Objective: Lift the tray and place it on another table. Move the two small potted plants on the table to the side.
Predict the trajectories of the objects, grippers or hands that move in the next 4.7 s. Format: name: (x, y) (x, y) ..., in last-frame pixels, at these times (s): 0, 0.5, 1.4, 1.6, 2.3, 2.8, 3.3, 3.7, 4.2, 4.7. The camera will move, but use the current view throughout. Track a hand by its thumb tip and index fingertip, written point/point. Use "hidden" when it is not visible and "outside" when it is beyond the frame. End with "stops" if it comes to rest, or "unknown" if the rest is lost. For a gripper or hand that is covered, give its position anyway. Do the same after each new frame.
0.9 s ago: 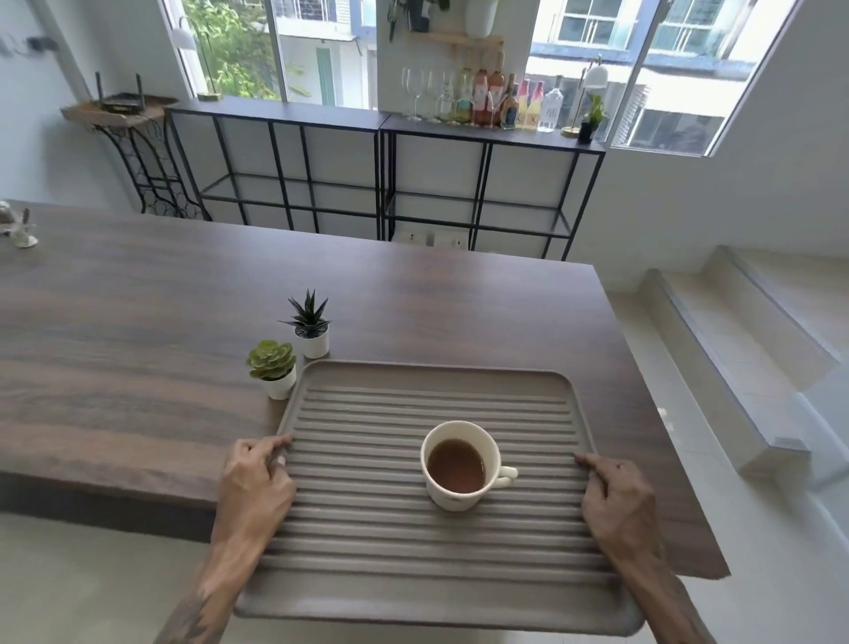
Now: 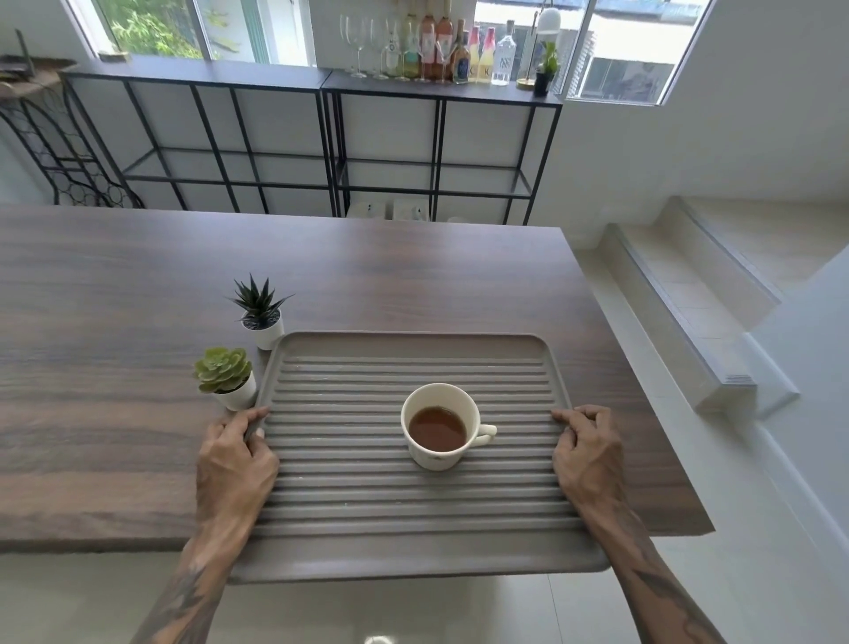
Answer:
gray ribbed tray: (417, 444) (417, 436) (423, 406) stops
cream mug of tea: (440, 426) (441, 420) (442, 389) stops
light green rosette succulent in white pot: (228, 378) (228, 378) (228, 378) (228, 378) (228, 378) (232, 375) (235, 372) (262, 288) (430, 215) (595, 236)
dark spiky succulent in white pot: (261, 317) (261, 317) (261, 317) (261, 317) (261, 317) (261, 317) (257, 313) (306, 250) (531, 221) (676, 341)
left hand: (256, 434)/(263, 407) (260, 427)/(270, 404) (300, 402)/(315, 382) (299, 401)/(314, 382) (256, 407)/(251, 387) (257, 396)/(213, 370) (255, 389)/(232, 369) (282, 308)/(256, 300) (452, 242)/(434, 229) (604, 269)/(592, 256)
right hand: (571, 430)/(557, 413) (571, 427)/(557, 413) (551, 407)/(535, 379) (551, 407)/(535, 378) (532, 343)/(527, 314) (274, 343)/(292, 324) (254, 337)/(271, 321) (292, 279)/(316, 261) (521, 255)/(537, 232) (654, 366)/(672, 349)

